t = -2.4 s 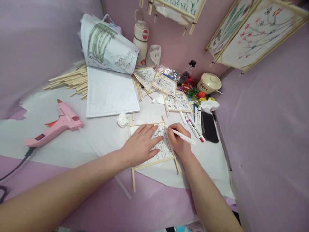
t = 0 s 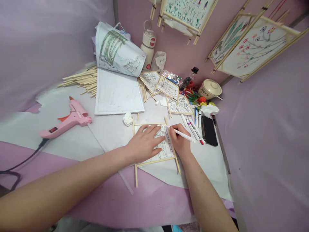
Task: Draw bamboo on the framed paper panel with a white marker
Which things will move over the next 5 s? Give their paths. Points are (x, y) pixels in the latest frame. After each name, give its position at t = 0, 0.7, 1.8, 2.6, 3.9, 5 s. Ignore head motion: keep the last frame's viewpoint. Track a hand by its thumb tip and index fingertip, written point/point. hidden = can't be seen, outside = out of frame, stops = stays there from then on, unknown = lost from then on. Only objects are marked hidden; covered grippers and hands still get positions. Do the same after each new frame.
right hand: (172, 128)/(170, 130) (172, 128)/(171, 131) (172, 132)/(172, 136) (173, 133)/(173, 137) (173, 134)/(173, 139) (172, 136)/(171, 138)

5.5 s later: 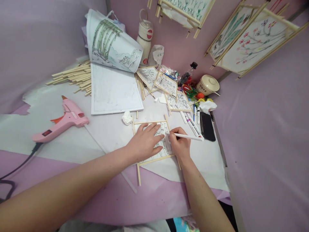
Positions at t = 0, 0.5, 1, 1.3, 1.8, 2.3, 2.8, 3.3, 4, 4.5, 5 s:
white marker pen: (185, 136) (185, 136) (185, 135) (185, 135) (186, 136) (186, 135) (189, 135) (192, 136) (188, 126) (185, 128) (185, 129)
right hand: (172, 133)/(171, 135) (171, 134)/(170, 136) (172, 133)/(171, 135) (172, 132)/(171, 134) (173, 134)/(173, 137) (172, 133)/(172, 136) (175, 132)/(174, 134) (178, 130)/(177, 131) (177, 125)/(176, 128) (174, 126)/(173, 129) (174, 126)/(173, 128)

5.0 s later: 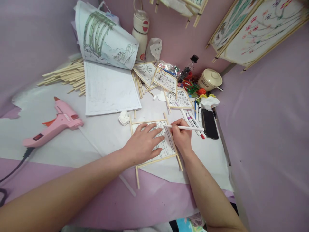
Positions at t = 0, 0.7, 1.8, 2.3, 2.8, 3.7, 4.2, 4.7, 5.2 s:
white marker pen: (185, 128) (183, 127) (185, 127) (185, 127) (194, 130) (193, 138) stops
left hand: (161, 148)/(164, 139) (161, 148)/(164, 139) (161, 148)/(164, 139) (161, 148)/(165, 139) (160, 146)/(161, 140) (161, 146)/(164, 142) (152, 129)/(155, 124) (162, 140)/(165, 138) (163, 149)/(165, 142)
right hand: (174, 125)/(173, 128) (172, 126)/(171, 129) (175, 126)/(174, 130) (174, 125)/(173, 128) (183, 123)/(180, 125) (180, 136)/(179, 135) (179, 136)/(177, 138) (179, 137)/(177, 140) (178, 136)/(176, 137)

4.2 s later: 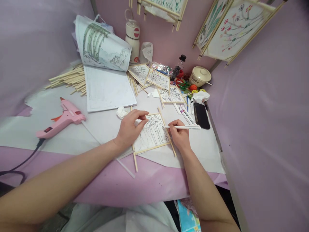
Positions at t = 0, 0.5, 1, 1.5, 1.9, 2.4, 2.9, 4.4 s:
left hand: (145, 119)/(148, 115) (155, 128)/(157, 127) (157, 138)/(159, 132) stops

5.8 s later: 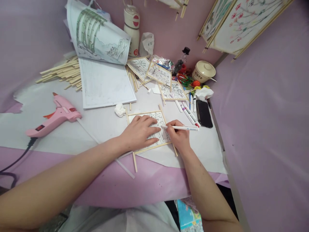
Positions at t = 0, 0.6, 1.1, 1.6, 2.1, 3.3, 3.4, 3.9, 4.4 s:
white marker pen: (182, 128) (183, 127) (182, 127) (183, 126) (184, 126) (188, 128) (186, 129) (182, 127) (183, 127)
left hand: (158, 139)/(161, 131) (158, 140)/(161, 131) (158, 139)/(161, 131) (158, 139)/(161, 131) (158, 139)/(161, 131) (157, 132)/(157, 130) stops

